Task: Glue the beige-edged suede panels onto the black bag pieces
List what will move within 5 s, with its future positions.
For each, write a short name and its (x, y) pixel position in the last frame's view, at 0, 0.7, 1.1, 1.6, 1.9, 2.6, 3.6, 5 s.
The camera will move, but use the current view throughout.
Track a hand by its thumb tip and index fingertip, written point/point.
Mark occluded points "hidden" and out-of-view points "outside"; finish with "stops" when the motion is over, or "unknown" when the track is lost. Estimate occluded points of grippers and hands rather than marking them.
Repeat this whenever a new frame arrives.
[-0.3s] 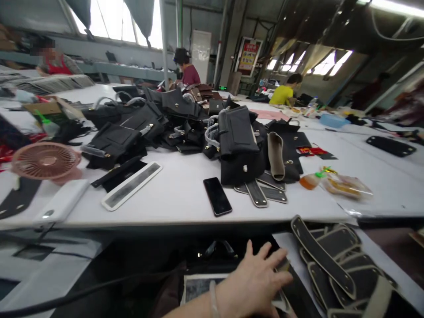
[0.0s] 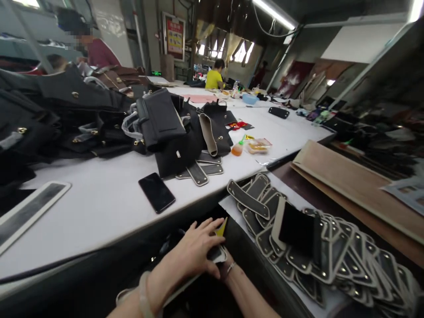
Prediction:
yellow scraper tool with taped handle: hidden (221, 230) (236, 236) (229, 230) (226, 228) (252, 245) (231, 276) (225, 276)
black bag with beige-edged suede panel: (179, 278) (209, 259) (209, 256) (207, 257) (207, 255) (188, 271) (192, 266) (189, 257)
left hand: (220, 279)/(227, 239) (217, 265)/(230, 248) (214, 261)/(222, 241) (212, 256)/(226, 234) (214, 255)/(225, 239) (216, 269)/(224, 245) (211, 262)/(224, 243) (208, 254)/(226, 240)

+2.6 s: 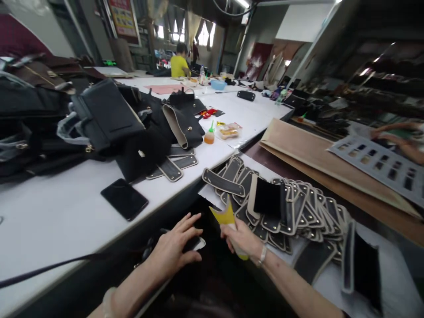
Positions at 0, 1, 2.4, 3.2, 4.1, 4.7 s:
yellow scraper tool with taped handle: (229, 225) (213, 259) (208, 260) (194, 257) (214, 242) (211, 240)
black bag with beige-edged suede panel: (169, 269) (172, 266) (168, 260) (162, 270) (165, 270) (159, 281)
left hand: (197, 257)/(203, 233) (191, 253)/(203, 232) (187, 247)/(203, 229) (190, 232)/(188, 208) (189, 223)/(198, 224) (189, 227)/(197, 232)
right hand: (219, 224)/(221, 227) (213, 252)/(215, 262) (201, 251)/(205, 266) (189, 243)/(187, 280) (204, 241)/(201, 230) (202, 240)/(200, 229)

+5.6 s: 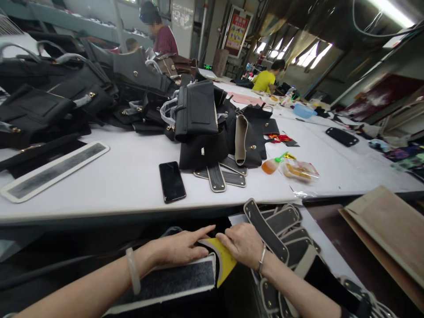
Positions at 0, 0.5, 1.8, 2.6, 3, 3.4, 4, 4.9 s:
yellow scraper tool with taped handle: (223, 257) (222, 261) (211, 283) (223, 249) (217, 243) (175, 254) (196, 245) (211, 239)
black bag with beige-edged suede panel: (166, 283) (167, 286) (159, 278) (170, 278) (173, 275) (173, 275) (173, 275) (174, 279)
left hand: (208, 253)/(215, 225) (211, 254)/(216, 253) (214, 245)/(210, 261) (213, 254)/(208, 262) (146, 231)/(158, 223) (102, 238)/(119, 233) (88, 229)/(111, 232) (144, 245)/(151, 228)
right hand: (219, 234)/(230, 246) (214, 236)/(226, 244) (213, 255)/(218, 271) (213, 251)/(206, 248) (216, 258)/(215, 238) (170, 248)/(189, 249) (191, 243)/(203, 247) (207, 231)/(216, 249)

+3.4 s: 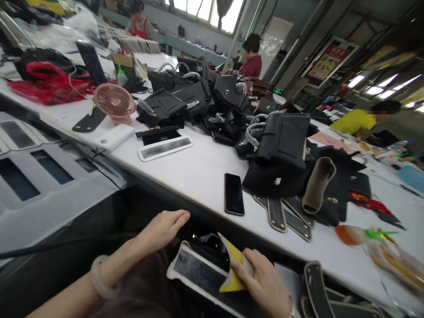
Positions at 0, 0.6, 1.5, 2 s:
yellow scraper tool with taped handle: (236, 268) (252, 272) (264, 276) (267, 281)
black bag with beige-edged suede panel: (211, 281) (211, 281) (214, 288) (216, 289)
left hand: (192, 216)/(197, 218) (196, 207)/(202, 217) (203, 238)/(207, 226) (211, 222)/(214, 217)
right hand: (236, 259)/(246, 271) (251, 267)/(258, 280) (264, 265)/(267, 292) (268, 272)/(266, 301)

